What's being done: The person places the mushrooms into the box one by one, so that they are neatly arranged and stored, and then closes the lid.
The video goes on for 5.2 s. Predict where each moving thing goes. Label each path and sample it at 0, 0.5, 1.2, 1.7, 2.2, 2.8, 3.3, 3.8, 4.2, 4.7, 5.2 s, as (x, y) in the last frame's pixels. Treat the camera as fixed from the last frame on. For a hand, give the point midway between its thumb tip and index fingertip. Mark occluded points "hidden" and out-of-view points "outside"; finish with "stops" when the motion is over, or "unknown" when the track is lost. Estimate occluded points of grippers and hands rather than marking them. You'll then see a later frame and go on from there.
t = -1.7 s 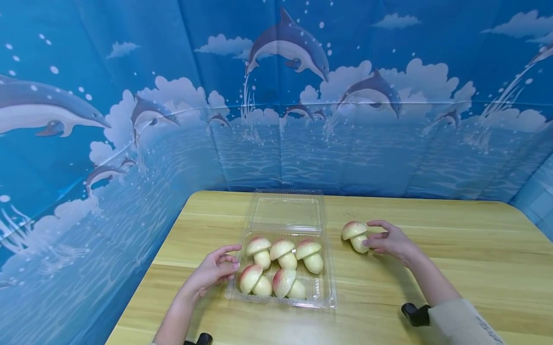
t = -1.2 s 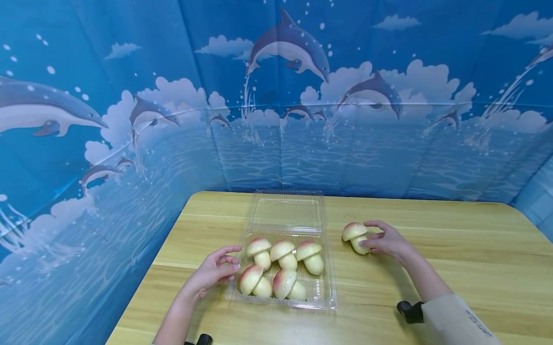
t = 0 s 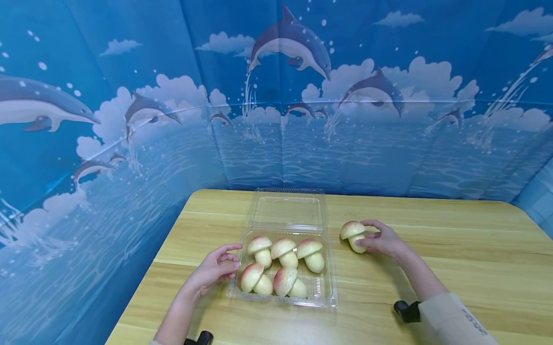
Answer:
pale yellow mushroom with pink cap: (354, 236) (353, 238) (352, 241) (347, 243) (340, 248) (336, 249) (328, 255) (318, 263) (312, 271) (313, 275) (313, 275)
right hand: (367, 233) (366, 235) (365, 237) (361, 240) (354, 245) (349, 245) (341, 251) (330, 260) (322, 269) stops

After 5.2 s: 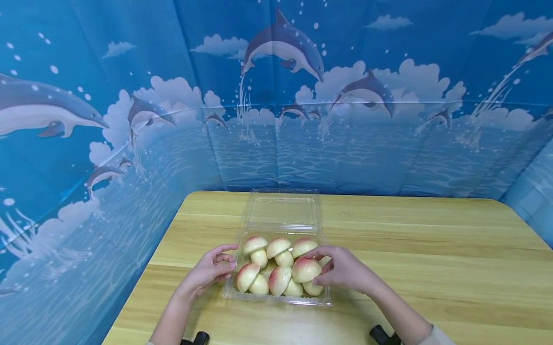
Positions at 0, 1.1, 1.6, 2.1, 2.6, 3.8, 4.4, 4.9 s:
clear plastic box's hinged lid: (283, 211) (283, 211) (283, 211) (283, 211) (283, 211) (283, 208) (283, 194) (283, 191)
right hand: (317, 271) (327, 262) (333, 248) (337, 238) (334, 233) (332, 223) (331, 224) (332, 228)

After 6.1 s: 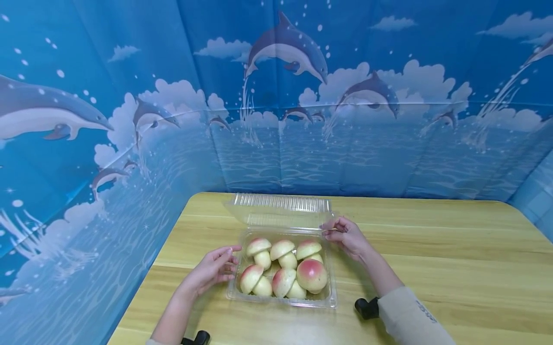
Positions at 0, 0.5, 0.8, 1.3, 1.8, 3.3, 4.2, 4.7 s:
clear plastic box's hinged lid: (283, 210) (281, 240) (282, 246) (283, 257) (283, 261) stops
left hand: (246, 250) (239, 242) (245, 247) (247, 251) (243, 249) (243, 278) stops
right hand: (336, 233) (339, 236) (339, 238) (338, 236) (340, 238) (340, 281) stops

